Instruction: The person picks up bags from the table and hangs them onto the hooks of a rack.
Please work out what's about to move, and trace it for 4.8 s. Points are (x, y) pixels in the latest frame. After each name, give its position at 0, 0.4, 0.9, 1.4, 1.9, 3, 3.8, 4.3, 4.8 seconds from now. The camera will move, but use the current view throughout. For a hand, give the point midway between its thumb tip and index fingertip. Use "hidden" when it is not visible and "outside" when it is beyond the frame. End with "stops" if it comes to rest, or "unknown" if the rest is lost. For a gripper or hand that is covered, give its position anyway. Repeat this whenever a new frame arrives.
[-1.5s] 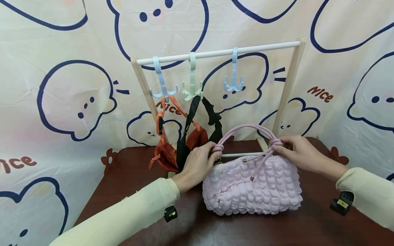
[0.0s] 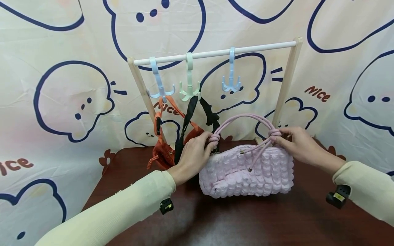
pink quilted handbag: (246, 170) (245, 167) (245, 164) (245, 162) (244, 158) (242, 151) (241, 148) stops
left hand: (213, 141) (211, 138) (211, 133) (211, 130) (210, 126) (209, 115) (209, 110) (210, 108) (211, 107)
right hand: (267, 138) (266, 135) (266, 129) (266, 126) (265, 122) (266, 112) (265, 108) (265, 105) (265, 105)

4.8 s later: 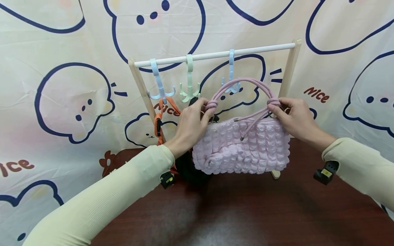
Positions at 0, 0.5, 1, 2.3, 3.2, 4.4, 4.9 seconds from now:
pink quilted handbag: (241, 146) (240, 144) (239, 144) (238, 146) (238, 149) (236, 152) (237, 153)
left hand: (211, 108) (209, 106) (209, 106) (211, 108) (212, 109) (212, 114) (213, 115)
right hand: (264, 105) (261, 103) (260, 103) (256, 107) (256, 110) (254, 117) (255, 117)

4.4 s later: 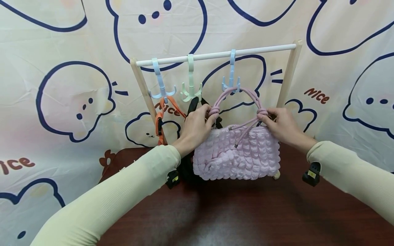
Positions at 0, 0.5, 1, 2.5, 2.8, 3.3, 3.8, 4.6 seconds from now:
left hand: (213, 114) (214, 115) (214, 119) (217, 123) (218, 124) (219, 125) (219, 125) (215, 126)
right hand: (255, 117) (255, 117) (254, 118) (247, 122) (246, 122) (245, 122) (244, 123) (246, 117)

